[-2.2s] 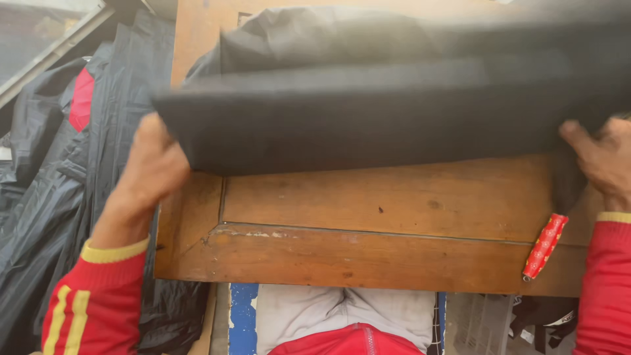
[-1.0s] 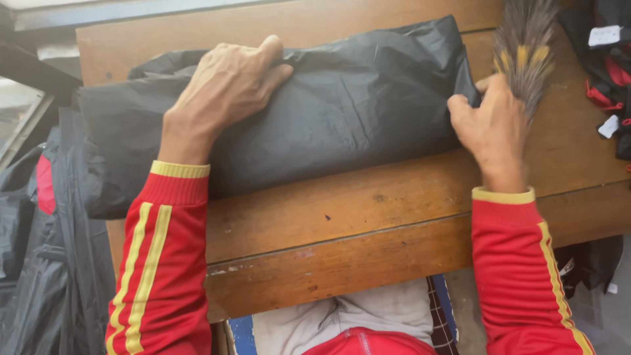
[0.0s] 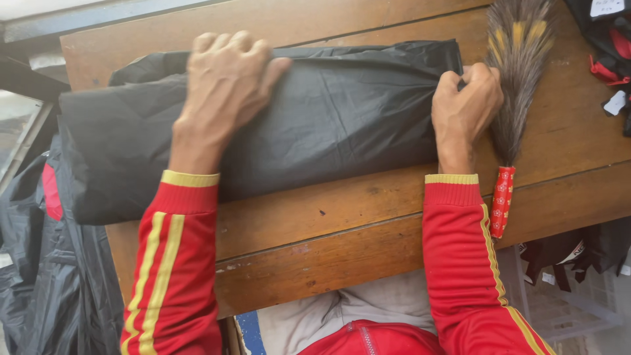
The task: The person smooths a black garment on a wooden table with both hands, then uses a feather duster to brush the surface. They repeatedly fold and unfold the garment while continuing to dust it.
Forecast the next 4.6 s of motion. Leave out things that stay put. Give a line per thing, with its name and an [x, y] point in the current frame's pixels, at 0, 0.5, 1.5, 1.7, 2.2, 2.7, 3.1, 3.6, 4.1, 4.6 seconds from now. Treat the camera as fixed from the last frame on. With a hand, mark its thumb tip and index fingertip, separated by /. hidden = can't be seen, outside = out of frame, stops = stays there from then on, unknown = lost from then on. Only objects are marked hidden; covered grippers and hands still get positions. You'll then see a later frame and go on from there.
black folded garment: [261, 126] [260, 134] [281, 136] [274, 133] [282, 127] [278, 124] [272, 121] [270, 118] [253, 121] [242, 114]
left hand: [289, 61]/[262, 58] [353, 62]/[354, 67] [317, 75]/[288, 80] [298, 68]/[267, 61] [229, 64]/[200, 79] [226, 69]/[195, 87] [310, 80]/[300, 53] [290, 67]/[289, 55] [363, 91]/[353, 51] [358, 100]/[347, 60]
right hand: [459, 78]/[461, 86] [467, 44]/[474, 90] [354, 70]/[355, 30] [340, 80]/[344, 59] [374, 62]/[379, 63] [297, 93]/[301, 66] [310, 90]/[303, 62] [360, 76]/[379, 41] [352, 77]/[376, 44] [359, 81]/[378, 52]

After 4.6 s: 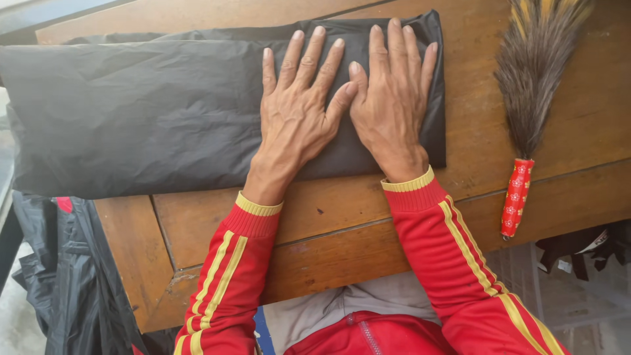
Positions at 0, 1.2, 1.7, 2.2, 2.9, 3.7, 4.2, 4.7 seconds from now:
black folded garment: [227, 108] [286, 102] [253, 109] [247, 106] [259, 100] [266, 96] [266, 96] [284, 98]
left hand: [353, 88]/[340, 43] [260, 81]/[256, 45] [206, 78]/[205, 53] [138, 70]/[136, 91] [142, 66]/[134, 81] [222, 72]/[203, 36] [265, 79]/[243, 30] [403, 113]/[402, 63]
right hand: [355, 66]/[377, 30] [315, 74]/[324, 29] [230, 104]/[256, 50] [221, 106]/[248, 50] [172, 120]/[179, 68] [344, 70]/[374, 23] [385, 57]/[426, 15] [501, 140]/[540, 97]

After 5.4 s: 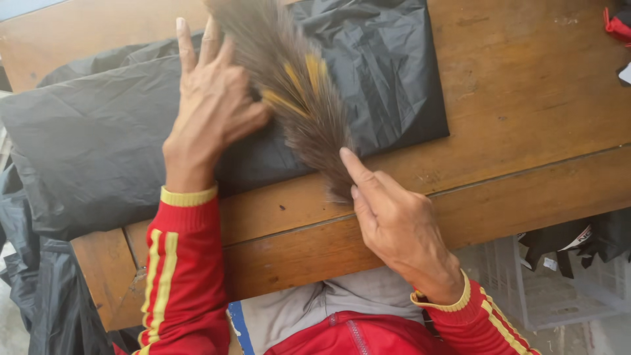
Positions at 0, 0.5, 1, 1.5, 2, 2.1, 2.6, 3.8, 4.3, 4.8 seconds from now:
black folded garment: [232, 116] [234, 134] [238, 129] [258, 122] [263, 106] [267, 107] [268, 105] [271, 103] stops
feather duster with red handle: [315, 128] [447, 108] [456, 105] [426, 102] [423, 101] [385, 118] [430, 87] [424, 98] [267, 139] [264, 137]
left hand: [281, 98]/[261, 74] [300, 79]/[291, 59] [296, 58]/[280, 64] [292, 44]/[279, 43] [270, 103]/[248, 61] [270, 103]/[244, 58] [268, 104]/[239, 58] [261, 100]/[238, 58] [250, 88]/[200, 39] [232, 92]/[202, 48]
right hand: [360, 188]/[348, 150] [447, 135]/[443, 95] [462, 137]/[456, 101] [440, 145]/[424, 109] [422, 146]/[417, 110] [387, 169]/[378, 131] [439, 130]/[426, 95] [419, 150]/[412, 116] [264, 185]/[249, 145] [186, 84]/[206, 36]

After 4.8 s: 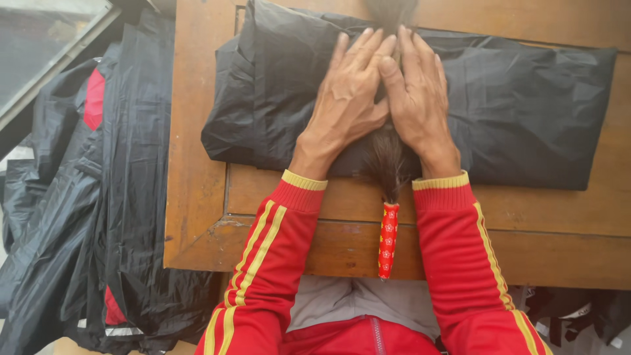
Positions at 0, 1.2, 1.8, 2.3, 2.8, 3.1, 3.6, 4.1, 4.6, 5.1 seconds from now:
feather duster with red handle: [388, 133] [223, 142] [412, 127] [414, 121] [410, 119] [412, 118] [413, 125] [415, 125] [410, 126] [418, 135]
left hand: [396, 85]/[391, 39] [244, 181]/[234, 146] [424, 144]/[426, 117] [383, 89]/[352, 34] unknown
right hand: [386, 64]/[400, 31] [403, 71]/[410, 25] [417, 81]/[443, 22] [414, 89]/[426, 26] [409, 86]/[419, 24] [412, 80]/[442, 29] [403, 72]/[440, 31] [418, 86]/[439, 33] [410, 80]/[438, 31] [431, 78]/[447, 47]

